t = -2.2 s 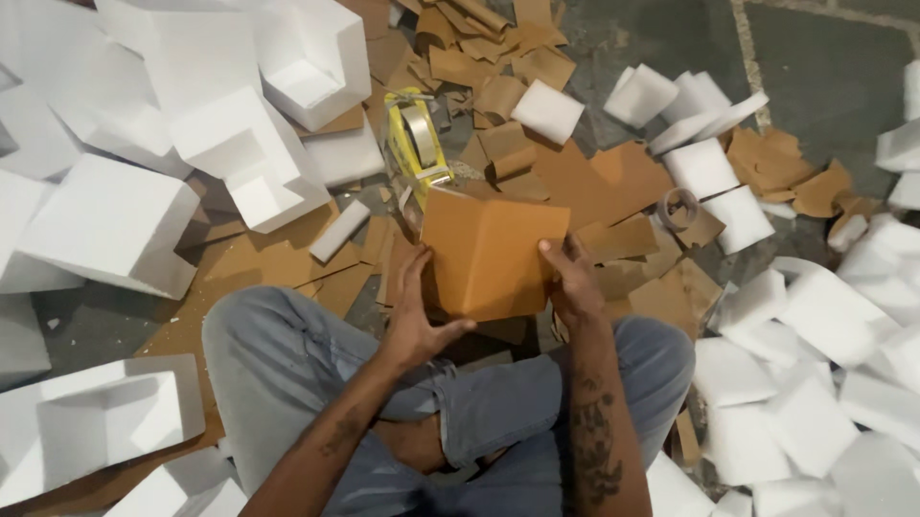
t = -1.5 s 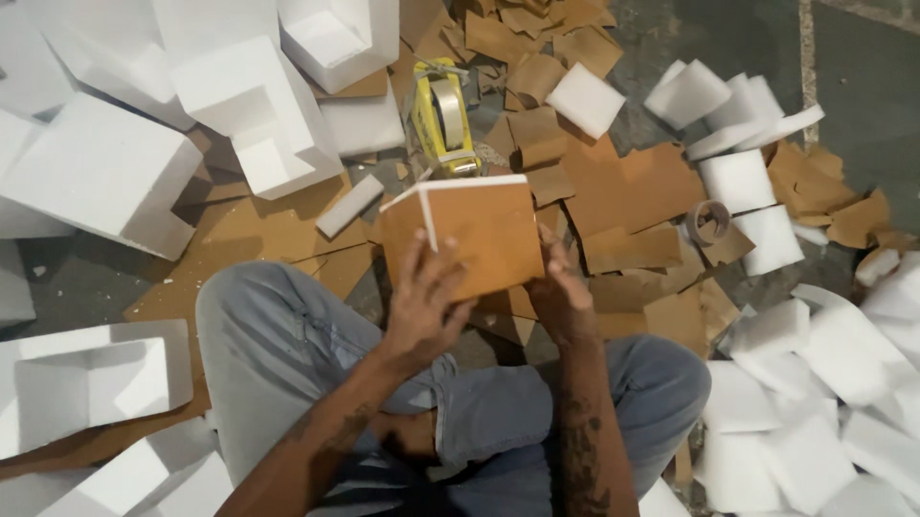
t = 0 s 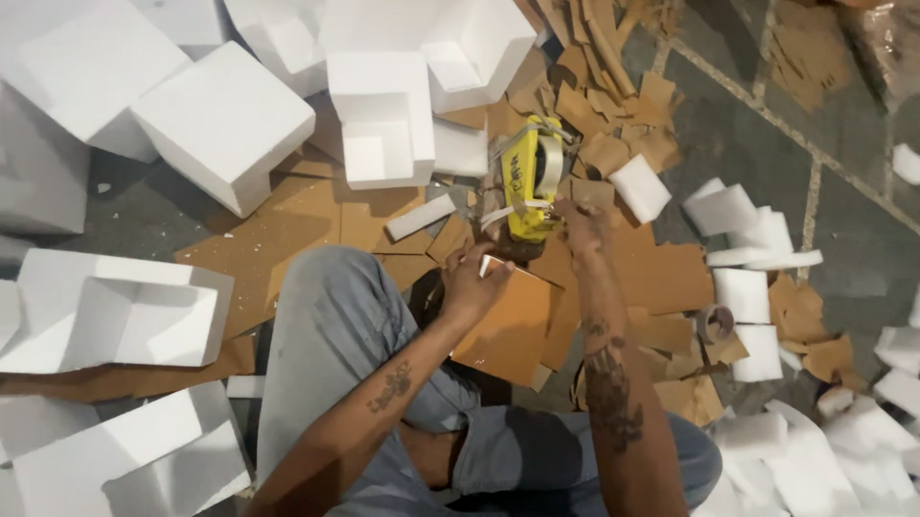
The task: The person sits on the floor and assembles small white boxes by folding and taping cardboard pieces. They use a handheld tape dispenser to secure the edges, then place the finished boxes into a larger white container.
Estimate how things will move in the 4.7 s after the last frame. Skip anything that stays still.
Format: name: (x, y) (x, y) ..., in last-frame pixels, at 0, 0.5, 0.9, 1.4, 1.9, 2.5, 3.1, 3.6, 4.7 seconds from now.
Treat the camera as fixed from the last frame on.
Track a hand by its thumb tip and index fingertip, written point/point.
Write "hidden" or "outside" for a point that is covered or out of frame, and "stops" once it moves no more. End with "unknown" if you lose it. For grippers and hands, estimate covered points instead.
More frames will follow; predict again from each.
cardboard-covered foam corner: (500, 322) (506, 317) (511, 315) (510, 322) (508, 343) (530, 379) (664, 240) hidden hidden
white foam corner block: (137, 460) (137, 460) (137, 460) (137, 460) (137, 460) (137, 460) (137, 460) (137, 460) (225, 391)
left hand: (511, 269)/(491, 250) (514, 263)/(497, 253) (533, 289)/(492, 249) (523, 295)/(495, 253) (533, 343)/(525, 281) (521, 343)/(531, 322) (499, 220)/(506, 228) (495, 308)/(492, 298) (234, 358)/(177, 315)
right hand: (560, 202)/(559, 209) (548, 285)/(546, 303) (530, 312)/(546, 332) (565, 271)/(561, 260) (565, 311)/(549, 297) (590, 358)/(574, 337) (549, 321)/(530, 298) (453, 295)/(433, 264) (371, 509)/(359, 459)

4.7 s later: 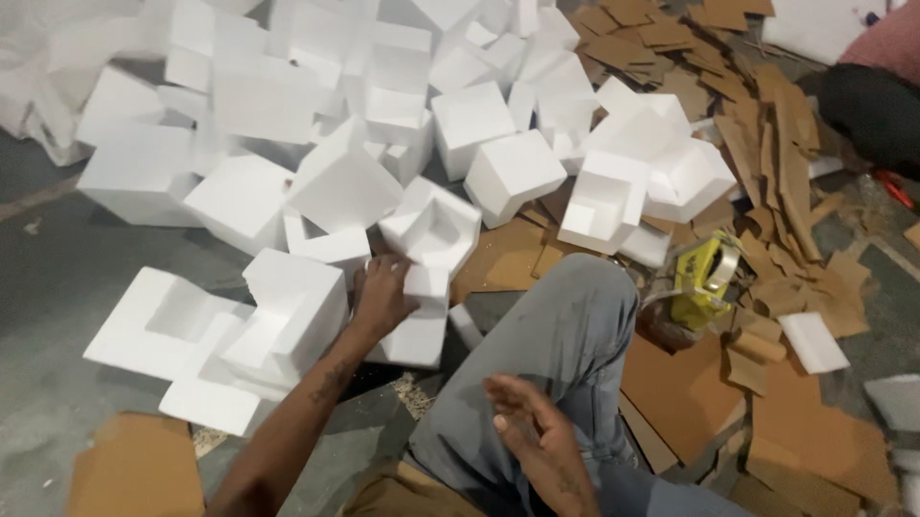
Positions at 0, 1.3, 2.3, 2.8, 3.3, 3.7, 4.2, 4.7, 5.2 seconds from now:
white foam corner block: (408, 316) (699, 425) (708, 461) (682, 430) (687, 466) (708, 461) (675, 451) (671, 471) (674, 443)
L-shaped brown cardboard piece: (680, 393) (680, 393) (626, 406) (630, 394) (636, 424) (627, 417) (617, 411) (617, 416) (610, 413)
left hand: (418, 303)/(406, 258) (675, 353)/(668, 337) (611, 370)/(594, 341) (615, 375)/(598, 351) (623, 387)/(608, 379) (612, 387)/(612, 385) (608, 382)/(607, 380) stops
right hand: (496, 408)/(493, 382) (723, 453)/(771, 432) (719, 460)/(786, 457) (701, 437)/(750, 412) (725, 478)/(767, 479) (741, 478)/(745, 480) (721, 472)/(740, 449) (708, 511)/(769, 484) (703, 470)/(733, 443)

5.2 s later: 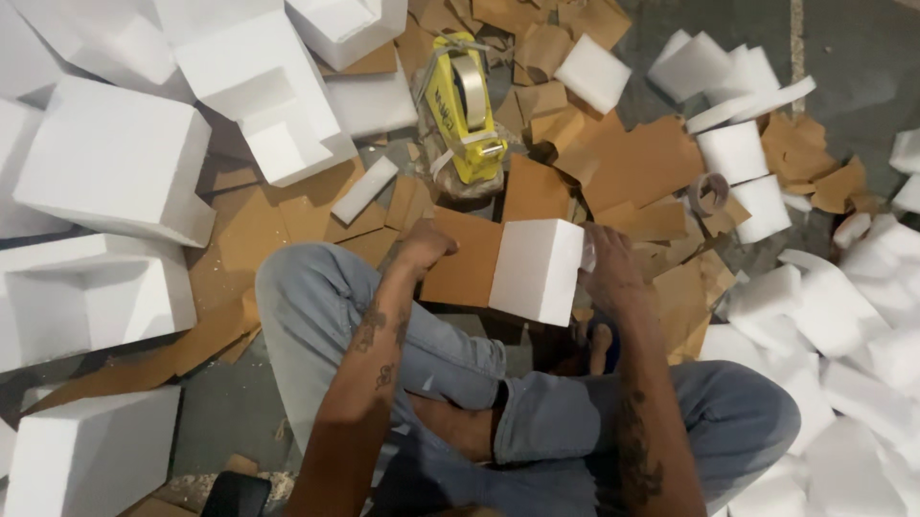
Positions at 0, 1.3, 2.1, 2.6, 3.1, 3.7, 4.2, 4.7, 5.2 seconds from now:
white foam corner block: (539, 270) (554, 265) (553, 273) (544, 269) (622, 257) (711, 255) (618, 282) (758, 239) (616, 256)
L-shaped brown cardboard piece: (482, 254) (499, 241) (538, 211) (542, 202) (549, 257) (521, 237) (510, 244) (577, 223) (544, 216)
left hand: (458, 243)/(456, 237) (486, 190)/(515, 221) (510, 213)/(504, 238) (513, 214)/(501, 232) (528, 233)/(542, 230) (433, 254)/(468, 218) (466, 242)/(450, 233) (548, 179)/(547, 174) (506, 274)/(470, 261)
right hand: (575, 270)/(586, 225) (590, 244)/(599, 215) (584, 233)/(597, 191) (578, 235)/(592, 192) (683, 260)/(701, 240) (804, 260)/(755, 238) (676, 264)/(703, 206) (768, 271)/(815, 234) (660, 250)/(700, 208)

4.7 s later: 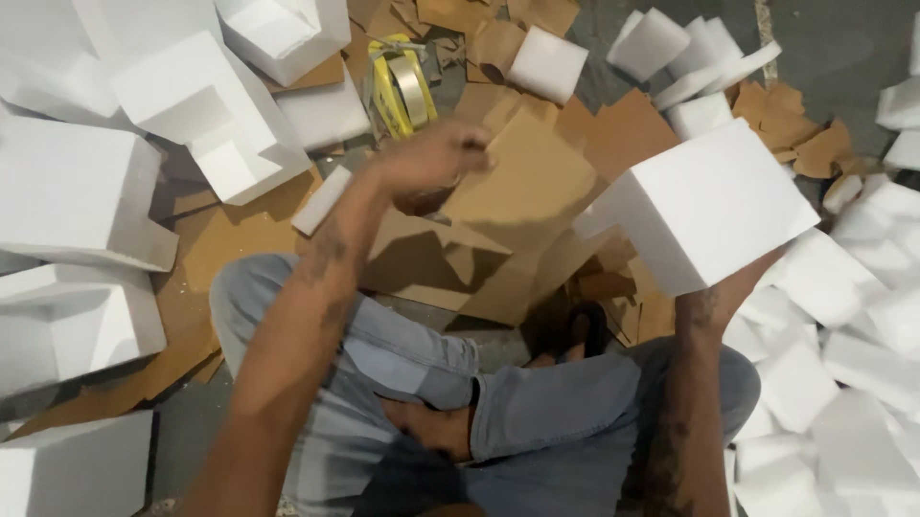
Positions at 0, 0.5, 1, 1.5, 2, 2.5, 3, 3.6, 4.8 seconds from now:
white foam corner block: (704, 205) (571, 238) (607, 217) (504, 271) (503, 271) (500, 273) (502, 273) (510, 268) (498, 271)
L-shaped brown cardboard piece: (525, 208) (510, 206) (496, 247) (452, 252) (454, 247) (452, 247) (454, 247) (460, 235) (501, 198)
left hand: (488, 167)/(490, 162) (477, 268)/(441, 258) (437, 234)/(439, 231) (420, 223)/(424, 224) (427, 214)/(432, 218) (426, 213)/(431, 215) (427, 213)/(430, 217) (397, 180)/(451, 208) (494, 235)/(476, 222)
right hand: (713, 237)/(765, 194) (614, 227)/(650, 180) (631, 213)/(672, 185) (555, 259)/(557, 207) (552, 262)/(558, 210) (548, 264)/(557, 210) (547, 253)/(560, 209) (549, 248)/(562, 211) (530, 241)/(536, 198)

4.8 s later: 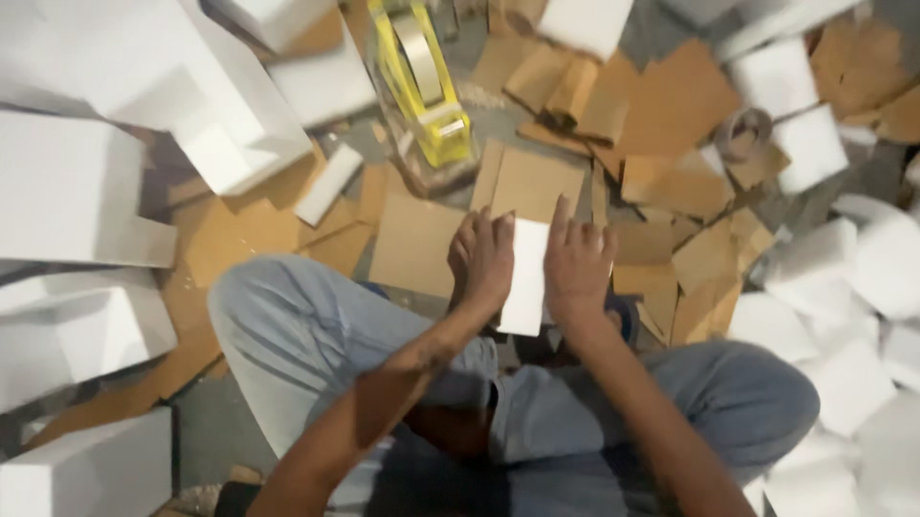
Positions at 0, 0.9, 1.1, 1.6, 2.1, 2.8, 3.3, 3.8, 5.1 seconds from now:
white foam corner block: (526, 276) (523, 273) (522, 271) (515, 275) (511, 274) (515, 275) (521, 280) (529, 322) (391, 320)
L-shaped brown cardboard piece: (532, 194) (519, 202) (522, 200) (522, 202) (523, 197) (529, 197) (543, 202) (633, 194) (492, 261)
left hand: (523, 235)/(502, 218) (535, 276)/(494, 213) (530, 289)/(498, 220) (531, 281)/(482, 211) (487, 234)/(471, 208) (532, 276)/(486, 214) (520, 278)/(480, 223) (470, 336)/(431, 237) (357, 278)/(364, 259)
right hand: (564, 243)/(573, 197) (546, 243)/(553, 192) (544, 252)/(556, 195) (528, 273)/(548, 200) (530, 272)/(543, 203) (528, 270)/(551, 201) (531, 280)/(558, 211) (696, 199)/(657, 192) (627, 310)/(598, 224)

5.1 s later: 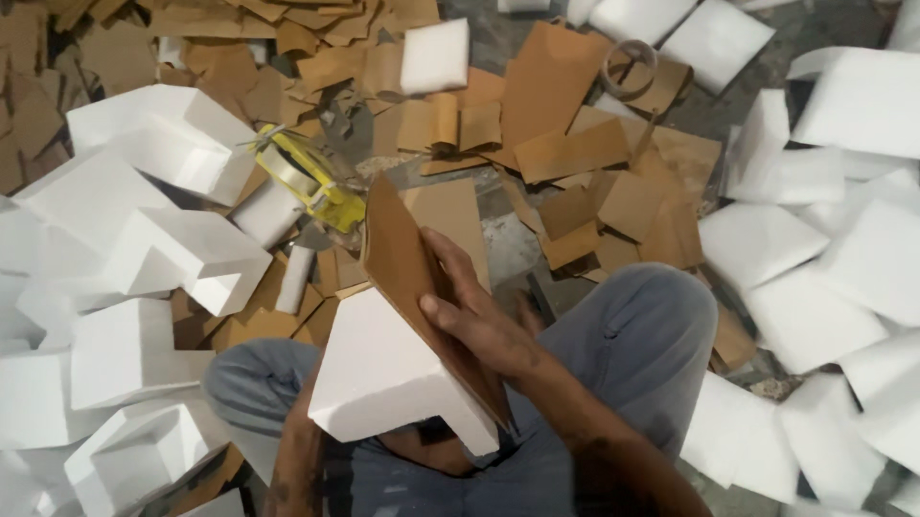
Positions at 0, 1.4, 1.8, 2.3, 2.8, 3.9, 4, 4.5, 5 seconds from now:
white foam corner block: (395, 373) (420, 358) (465, 443) (452, 473) (441, 321) (413, 312) (417, 309) (411, 303) (429, 301)
L-shaped brown cardboard piece: (420, 294) (459, 257) (552, 404) (450, 397) (391, 284) (386, 256) (394, 254) (395, 254) (408, 253)
left hand: (349, 346)/(360, 329) (390, 362)/(362, 311) (406, 429)/(398, 376) (438, 447)/(436, 403) (410, 334)/(379, 284) (398, 256)/(396, 246) (407, 257)/(400, 250) (400, 260)/(389, 251) (406, 264)/(392, 249)
right hand: (428, 298)/(429, 234) (463, 278)/(441, 261) (512, 309)/(455, 320) (515, 331)/(488, 326) (429, 251)/(434, 270) (437, 298)/(412, 254) (439, 296)/(412, 252) (441, 293)/(415, 253) (471, 255)/(471, 220)

